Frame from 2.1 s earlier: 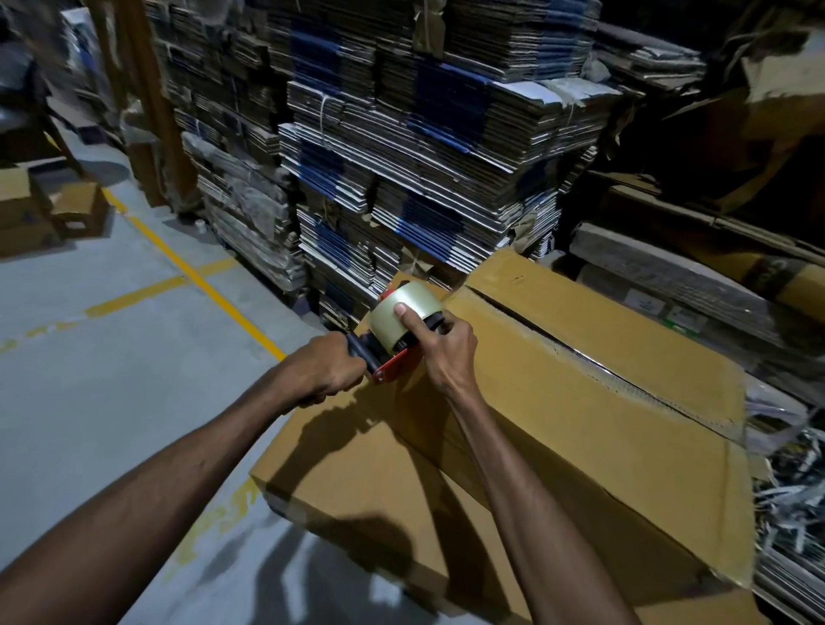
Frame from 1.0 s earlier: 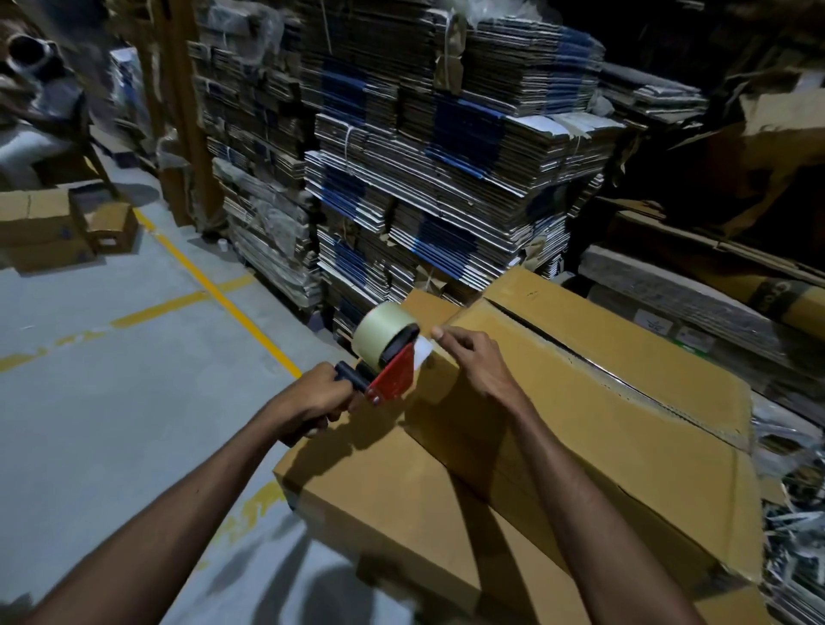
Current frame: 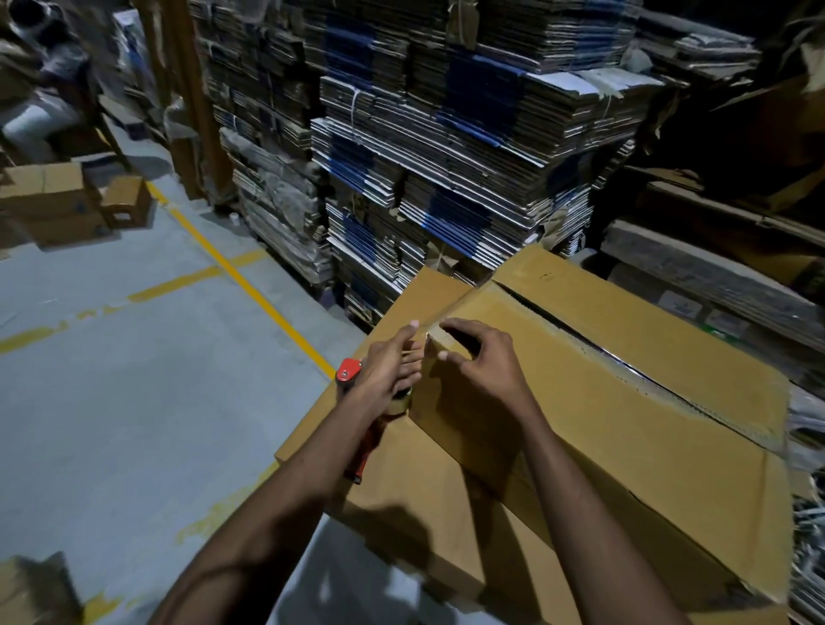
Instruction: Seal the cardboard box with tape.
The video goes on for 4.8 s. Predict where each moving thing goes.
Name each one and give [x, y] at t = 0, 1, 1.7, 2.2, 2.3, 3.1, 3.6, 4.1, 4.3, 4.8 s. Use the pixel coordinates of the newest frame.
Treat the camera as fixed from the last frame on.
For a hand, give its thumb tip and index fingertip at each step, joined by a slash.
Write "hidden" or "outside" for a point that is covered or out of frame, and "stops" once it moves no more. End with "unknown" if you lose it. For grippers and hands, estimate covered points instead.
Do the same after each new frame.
yellow-brown cardboard box: [599, 419] [609, 414] [612, 416] [615, 392] [613, 389] [589, 384] [578, 385] [576, 406] [568, 407] [552, 396]
left hand: [418, 325]/[423, 349] [427, 339]/[411, 327] [447, 324]/[433, 336] [475, 284]/[465, 296] [484, 286]/[470, 299] [487, 286]/[467, 302] [486, 285]/[469, 309] [534, 267]/[514, 282] [555, 262]/[531, 279] [553, 264]/[543, 275]
right hand: [444, 358]/[444, 323] [448, 351]/[444, 321] [459, 326]/[452, 301] [470, 280]/[480, 304] [476, 278]/[489, 301] [511, 247]/[523, 265] [515, 239]/[521, 255] [600, 249]/[602, 272] [624, 261]/[626, 288] [629, 280]/[635, 290]

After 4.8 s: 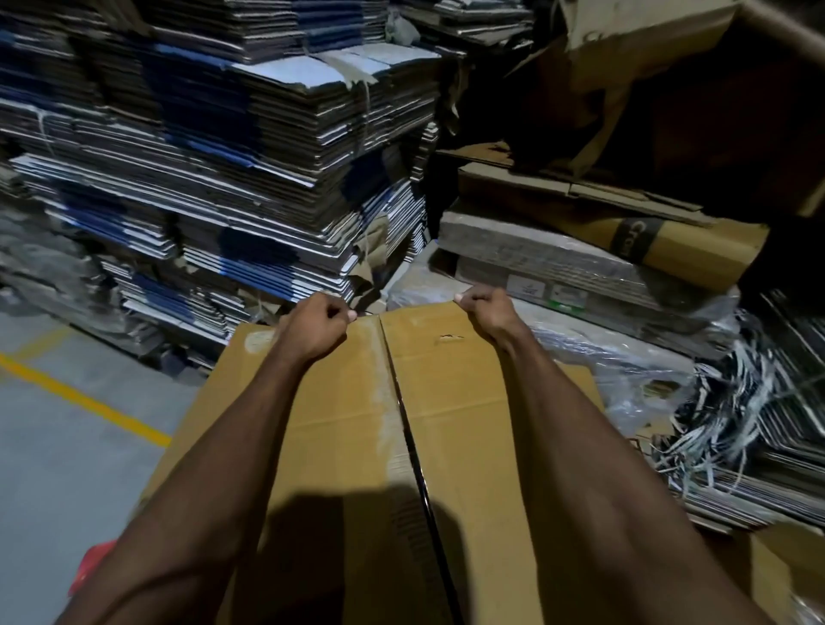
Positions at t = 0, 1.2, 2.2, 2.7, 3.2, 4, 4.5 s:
yellow-brown cardboard box: [406, 470] [399, 473] [398, 483] [424, 514] [430, 609] [441, 592] [457, 573]
left hand: [357, 312]/[351, 327] [343, 312]/[346, 322] [289, 319]/[292, 329] [297, 366]/[267, 339] outside/[263, 558] [328, 610]/[266, 555] [356, 548]/[271, 490]
right hand: [455, 300]/[462, 314] [372, 306]/[384, 315] [355, 308]/[369, 318] [453, 326]/[466, 300] [550, 547]/[565, 482] [547, 532]/[559, 469] [516, 490]/[537, 408]

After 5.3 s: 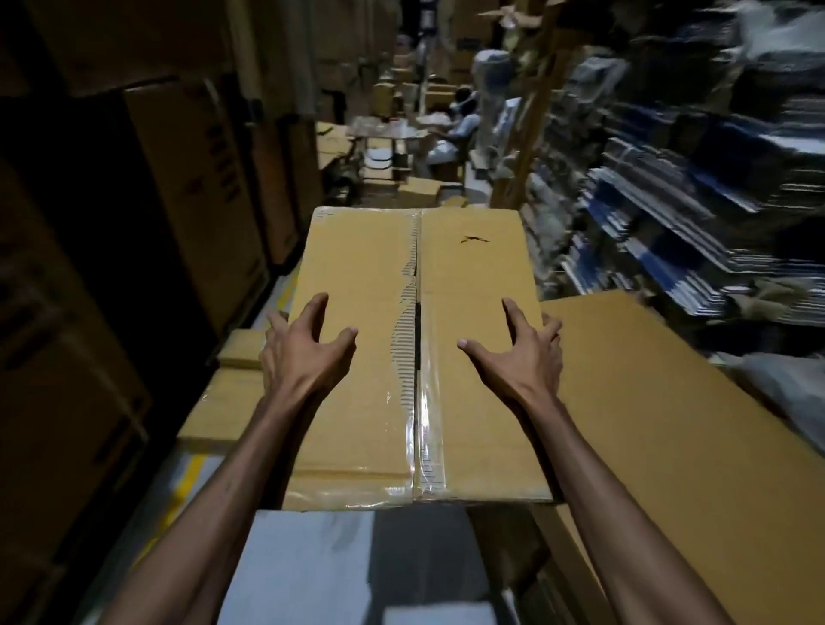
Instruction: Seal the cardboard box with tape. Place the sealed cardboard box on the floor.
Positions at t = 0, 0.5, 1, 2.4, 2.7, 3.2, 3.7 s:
yellow-brown cardboard box: [418, 354] [307, 420] [240, 439] [199, 482] [201, 485] [187, 491] [187, 491]
left hand: [353, 326]/[322, 295] [246, 421]/[199, 415] [184, 442]/[133, 458] [179, 495]/[145, 515] [185, 493]/[151, 513] [181, 414]/[150, 426] [167, 438]/[138, 463]
right hand: [462, 338]/[510, 299] [339, 382]/[356, 339] [260, 393]/[265, 358] [202, 444]/[197, 433] [206, 448]/[207, 439] [188, 401]/[186, 400] [177, 428]/[151, 435]

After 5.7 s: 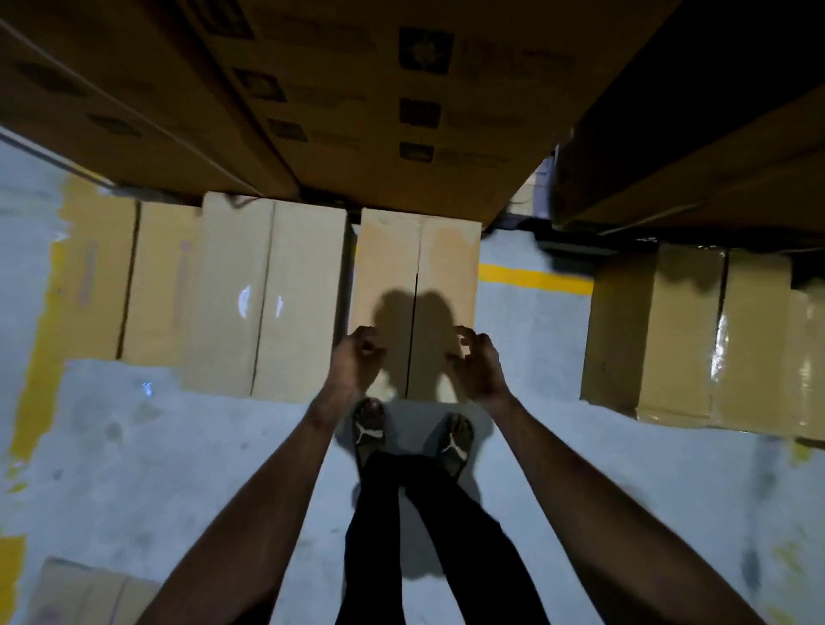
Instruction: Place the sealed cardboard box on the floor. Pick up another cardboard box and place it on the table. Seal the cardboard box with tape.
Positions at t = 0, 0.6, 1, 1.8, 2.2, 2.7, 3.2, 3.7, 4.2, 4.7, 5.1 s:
cardboard box with torn surface: [415, 307] [411, 309] [465, 343] outside hidden hidden outside outside outside hidden hidden
left hand: [382, 355]/[377, 348] [387, 316]/[369, 283] [447, 356]/[426, 302] unknown
right hand: [446, 357]/[458, 339] [444, 324]/[459, 306] [523, 386]/[545, 371] unknown

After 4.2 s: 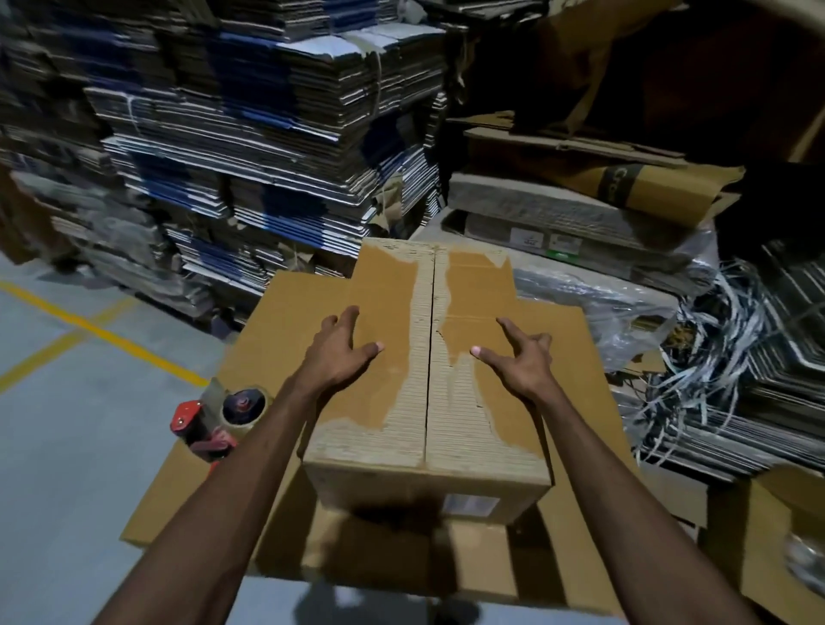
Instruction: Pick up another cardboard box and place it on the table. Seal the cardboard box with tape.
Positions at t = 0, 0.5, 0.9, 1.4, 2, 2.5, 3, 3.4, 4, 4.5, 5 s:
red tape dispenser with tape roll: [217, 423] [217, 423] [217, 423] [222, 426] [196, 362] [252, 258] [423, 247] [453, 251] [461, 244] [483, 233] [504, 230]
cardboard box with torn surface: [431, 374] [402, 406] [409, 394] [384, 378] [384, 369] [413, 371] [413, 365] [412, 361] [402, 376] stops
left hand: [382, 345]/[357, 311] [316, 399]/[289, 367] [292, 347]/[290, 326] [240, 475]/[192, 462] [200, 399]/[197, 403] [282, 303]/[272, 310] [445, 288]/[431, 298] [480, 289]/[464, 296] [479, 284]/[462, 292] [493, 278]/[476, 282] [501, 281]/[486, 281]
right hand: [475, 347]/[501, 320] [459, 387]/[503, 368] [319, 460]/[345, 373] [284, 422]/[316, 354] [255, 393]/[302, 336] [343, 339]/[367, 315] [485, 307]/[496, 288] [495, 320]/[511, 306] [521, 274]/[517, 265] [552, 303]/[559, 298] [524, 288]/[494, 308]

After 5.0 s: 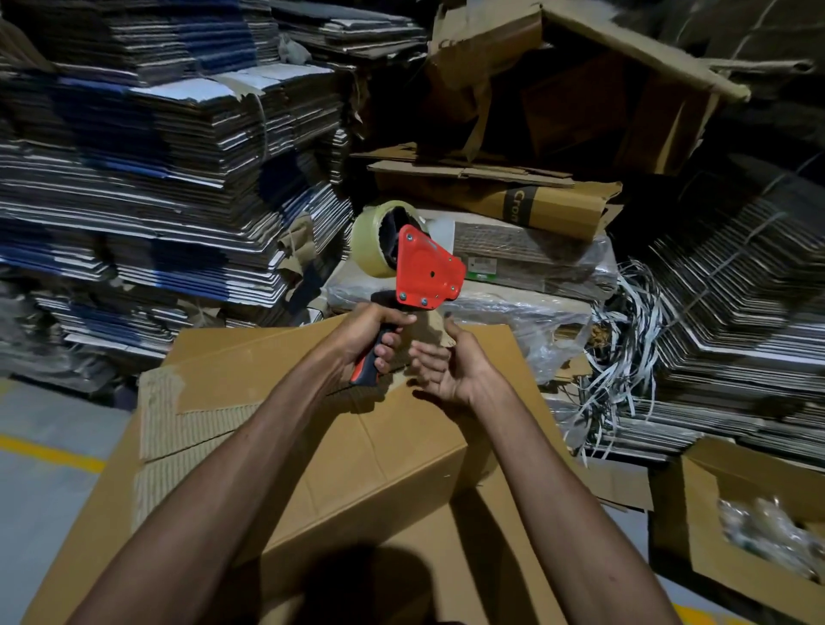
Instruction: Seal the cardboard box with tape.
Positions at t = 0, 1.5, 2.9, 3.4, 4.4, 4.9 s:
red tape dispenser with tape roll: [410, 268] [411, 323] [400, 347] [398, 344] [281, 390] [279, 388]
cardboard box with torn surface: [316, 445] [316, 445] [338, 448] [334, 444] [318, 452] [315, 451]
left hand: [413, 323]/[396, 326] [386, 375]/[383, 382] [370, 391]/[364, 393] [366, 374]/[348, 379] [239, 426]/[207, 438] [238, 418]/[206, 423]
right hand: [440, 323]/[413, 350] [480, 319]/[491, 288] [470, 334]/[472, 354] [442, 342]/[461, 347] [430, 355]/[436, 343] [321, 400]/[333, 389]

